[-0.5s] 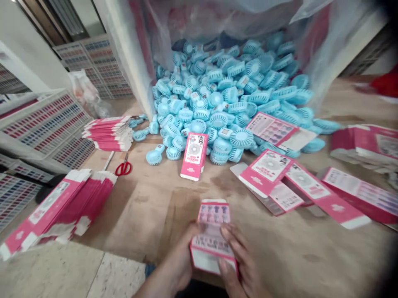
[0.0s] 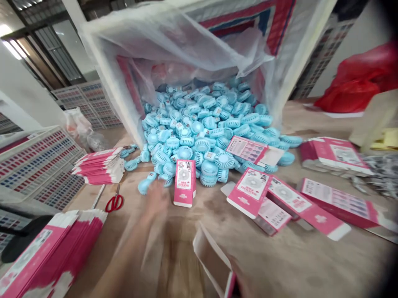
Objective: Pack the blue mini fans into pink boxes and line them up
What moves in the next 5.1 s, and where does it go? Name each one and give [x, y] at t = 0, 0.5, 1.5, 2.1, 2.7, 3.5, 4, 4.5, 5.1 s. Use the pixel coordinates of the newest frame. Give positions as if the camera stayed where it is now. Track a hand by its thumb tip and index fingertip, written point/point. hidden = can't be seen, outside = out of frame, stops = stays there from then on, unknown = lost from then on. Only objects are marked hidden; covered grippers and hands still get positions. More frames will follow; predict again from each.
pink fan box: [215, 263] [213, 263] outside outside stops
pink fan box: [305, 207] [305, 207] [305, 207] [278, 174] [192, 190] [250, 248] stops
pink fan box: [250, 192] [250, 192] [250, 192] [222, 177] [219, 195] [232, 191] [225, 214] stops
pink fan box: [272, 215] [272, 215] [272, 215] [245, 201] [131, 216] stops
blue mini fan: [146, 184] [158, 220] hidden hidden hidden hidden hidden hidden hidden
blue mini fan: hidden hidden hidden hidden hidden hidden hidden [241, 159] [252, 254]
left hand: [179, 207]/[176, 192] [154, 200]/[154, 182] outside/[358, 218] [274, 200]/[264, 187] [171, 201]/[180, 199] [234, 199]/[235, 194] [204, 189]/[206, 178] [232, 160]/[224, 159] [259, 272]/[240, 206]
right hand: [225, 268]/[220, 256] [220, 287]/[214, 257] outside outside [261, 247]/[249, 230] [262, 275]/[257, 249] unknown

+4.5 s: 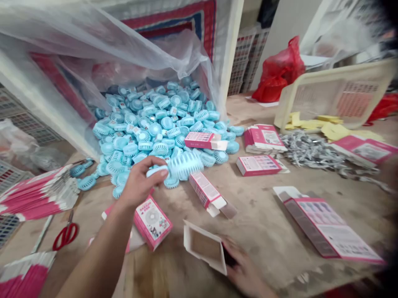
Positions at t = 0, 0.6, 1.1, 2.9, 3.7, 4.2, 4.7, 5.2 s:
pink fan box: [206, 247] [204, 247] [296, 230] stops
pink fan box: [207, 193] [207, 193] [207, 193] [215, 236] [236, 245] [268, 236] [268, 238] [274, 235]
pink fan box: hidden hidden hidden [176, 212] [176, 212] [206, 202] [222, 203] [225, 244]
blue mini fan: [180, 166] [207, 249] hidden hidden hidden hidden hidden hidden
blue mini fan: hidden hidden hidden [167, 163] [221, 218] hidden hidden hidden
left hand: [169, 169]/[168, 167] [200, 275]/[187, 211] [220, 234]/[218, 214] [172, 163]/[165, 158] [239, 236]/[221, 195] [212, 206]/[190, 180] [227, 222]/[214, 190] [205, 220]/[210, 206]
right hand: [216, 264]/[210, 240] [215, 269]/[210, 243] [302, 268]/[288, 248] [219, 256]/[219, 237] [237, 258]/[233, 235] [288, 251]/[283, 236] [258, 248]/[252, 232] [232, 265]/[231, 239]

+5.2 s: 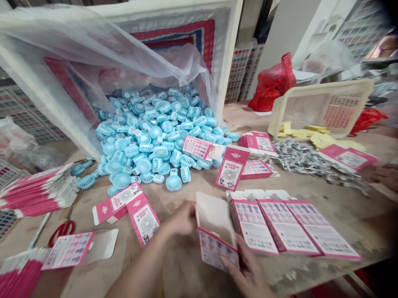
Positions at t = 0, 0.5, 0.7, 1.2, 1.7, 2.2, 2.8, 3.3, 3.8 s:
pink fan box: [218, 238] [219, 255] [218, 259] [227, 278] [266, 272] [285, 218] stops
pink fan box: [232, 168] [232, 168] [232, 168] [232, 168] [232, 168] [232, 168] [206, 198] [220, 250] [215, 237]
blue mini fan: [173, 181] [176, 186] [198, 192] [206, 222] hidden hidden hidden hidden hidden
left hand: [200, 217]/[206, 205] [174, 170]/[174, 172] [189, 179]/[178, 173] [200, 204]/[190, 194] [249, 253]/[238, 256] [236, 188]/[230, 170] [211, 207]/[221, 203] [203, 243]/[216, 219] [189, 183]/[177, 167]
right hand: [225, 260]/[224, 236] [227, 263]/[223, 242] [226, 266]/[221, 246] [231, 280]/[224, 259] [254, 271]/[247, 248] [345, 215]/[339, 208] [308, 255]/[305, 242] [220, 272]/[223, 244] [215, 266]/[214, 242]

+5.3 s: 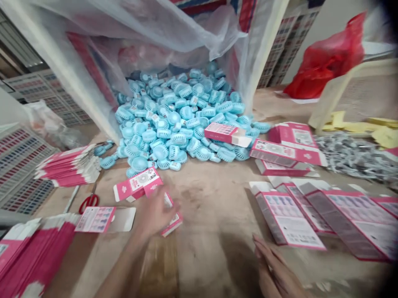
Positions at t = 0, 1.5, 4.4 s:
pink fan box: [165, 209] [219, 224] [267, 219]
left hand: [185, 204]/[177, 182] [185, 173]/[184, 168] [193, 183]/[188, 171]
right hand: [258, 258]/[252, 242] [221, 252]/[222, 233] [222, 258]/[224, 234]

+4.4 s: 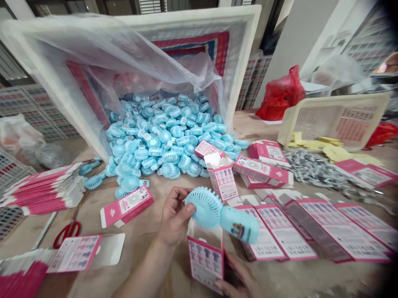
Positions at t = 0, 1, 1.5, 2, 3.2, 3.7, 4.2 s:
pink fan box: [206, 257] [216, 258] [290, 223] stops
pink fan box: [127, 207] [127, 207] [127, 207] [127, 207] [205, 226] [212, 256] [207, 254]
blue mini fan: [218, 214] [204, 238] hidden hidden hidden hidden hidden
blue mini fan: [132, 184] [132, 184] [132, 184] [132, 184] [132, 184] [132, 184] [147, 188]
left hand: [187, 204]/[182, 191] [208, 260]/[198, 213] [216, 212]/[208, 193] [133, 214]/[127, 196] [193, 232]/[210, 222] outside/[215, 264] [157, 185]/[155, 178]

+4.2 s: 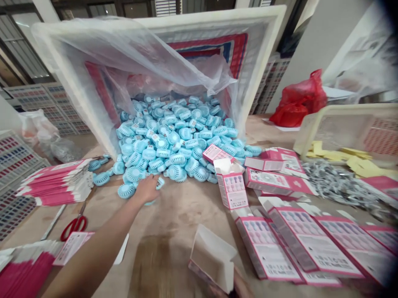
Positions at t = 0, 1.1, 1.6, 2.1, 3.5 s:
pink fan box: [213, 261] [280, 246] stops
pink fan box: [73, 248] [73, 248] [120, 261] [198, 247] [201, 258]
left hand: [164, 185]/[162, 177] [147, 252]/[156, 216] [127, 239]/[125, 243] [180, 222]/[182, 222] [135, 198]/[131, 190]

